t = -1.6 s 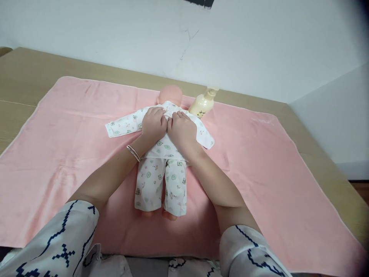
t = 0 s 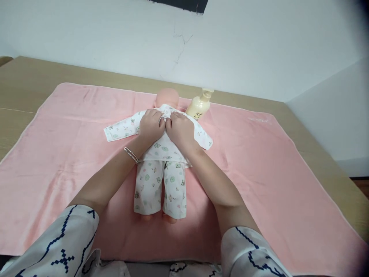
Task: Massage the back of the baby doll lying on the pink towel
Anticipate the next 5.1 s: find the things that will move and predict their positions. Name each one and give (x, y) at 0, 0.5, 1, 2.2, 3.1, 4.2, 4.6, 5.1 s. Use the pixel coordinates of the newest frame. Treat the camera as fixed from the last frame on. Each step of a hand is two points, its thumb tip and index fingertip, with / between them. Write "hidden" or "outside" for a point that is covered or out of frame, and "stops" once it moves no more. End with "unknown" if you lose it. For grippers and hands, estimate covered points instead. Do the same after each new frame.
left hand: (162, 118)/(164, 117) (162, 119)/(166, 110) (162, 119)/(163, 109) (161, 119)/(162, 109) (163, 121)/(165, 112) (161, 117)/(161, 110) stops
right hand: (169, 119)/(167, 118) (170, 119)/(168, 108) (168, 119)/(169, 107) (168, 120)/(168, 107) (168, 121)/(169, 108) (175, 112)/(174, 101) (171, 117)/(166, 104) (167, 117)/(161, 111)

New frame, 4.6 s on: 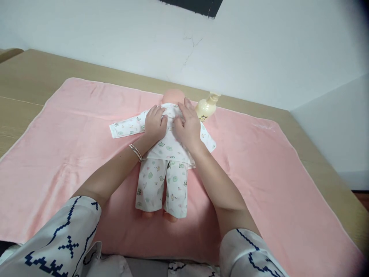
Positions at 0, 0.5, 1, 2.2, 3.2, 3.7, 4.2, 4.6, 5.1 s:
left hand: (166, 115)/(166, 110) (164, 117)/(167, 109) (184, 87)/(196, 91) (179, 105)/(189, 106) (199, 133)/(186, 99) (220, 159)/(231, 121) (178, 119)/(177, 93) (193, 119)/(192, 89) (160, 111)/(166, 110)
right hand: (177, 117)/(173, 104) (173, 117)/(167, 111) (215, 95)/(216, 83) (201, 104)/(196, 91) (183, 190)/(182, 124) (230, 133)/(205, 97) (172, 190)/(182, 136) (197, 118)/(177, 99) (168, 122)/(162, 115)

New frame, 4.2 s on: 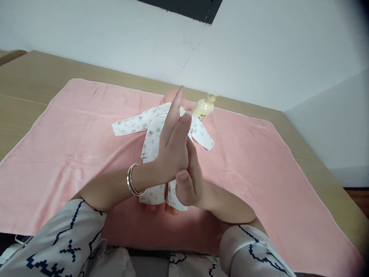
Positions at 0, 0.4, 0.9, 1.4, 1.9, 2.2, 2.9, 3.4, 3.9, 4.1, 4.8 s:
left hand: (182, 113)/(180, 91) (195, 114)/(193, 87) (162, 110)/(167, 109) (163, 113)/(167, 109) (166, 115)/(166, 109) (169, 116)/(169, 108) (171, 116)/(173, 111) (169, 117)/(169, 109) (169, 118)/(170, 117) stops
right hand: (178, 175)/(187, 126) (198, 114)/(179, 97) (170, 120)/(164, 114) (170, 120)/(167, 112) (175, 117)/(176, 109) (176, 118)/(175, 107) (176, 119)/(173, 109) (176, 119)/(174, 109) (176, 119)/(172, 118) (176, 119)/(174, 113) (176, 119)/(173, 112)

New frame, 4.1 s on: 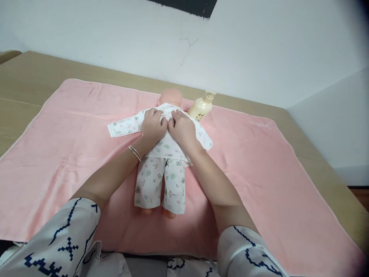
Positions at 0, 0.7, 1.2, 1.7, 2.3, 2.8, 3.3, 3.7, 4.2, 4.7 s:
left hand: (163, 118)/(164, 114) (164, 118)/(165, 117) (163, 117)/(164, 113) (164, 113)/(163, 106) (162, 113)/(164, 107) (162, 112)/(164, 108) (168, 115)/(167, 108) (174, 124)/(178, 110) (192, 85)/(199, 85) (181, 93)/(193, 96)
right hand: (172, 119)/(170, 113) (172, 119)/(169, 112) (172, 118)/(171, 109) (171, 118)/(169, 106) (171, 118)/(167, 107) (174, 118)/(170, 107) (168, 119)/(166, 109) (188, 111)/(183, 98) (202, 101)/(204, 85) (199, 102)/(203, 87)

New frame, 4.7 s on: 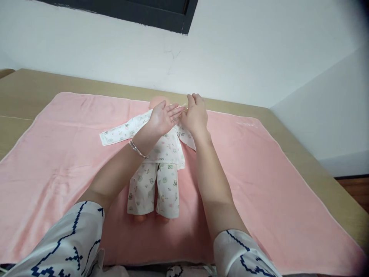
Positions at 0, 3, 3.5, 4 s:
right hand: (185, 108)/(187, 94) (136, 190)/(138, 134) (114, 236)/(105, 179) (206, 180)/(197, 111)

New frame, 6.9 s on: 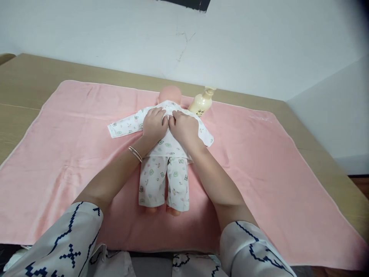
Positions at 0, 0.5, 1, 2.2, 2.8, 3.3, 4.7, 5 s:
left hand: (166, 116)/(168, 112) (167, 117)/(169, 111) (165, 116)/(166, 107) (164, 116)/(163, 110) (165, 117)/(159, 106) (165, 116)/(165, 113) (165, 116)/(166, 107) (166, 115)/(167, 114)
right hand: (172, 116)/(171, 116) (171, 117)/(171, 106) (171, 117)/(172, 105) (170, 117)/(174, 110) (171, 117)/(177, 105) (173, 116)/(175, 114) (173, 116)/(174, 106) (173, 115)/(171, 116)

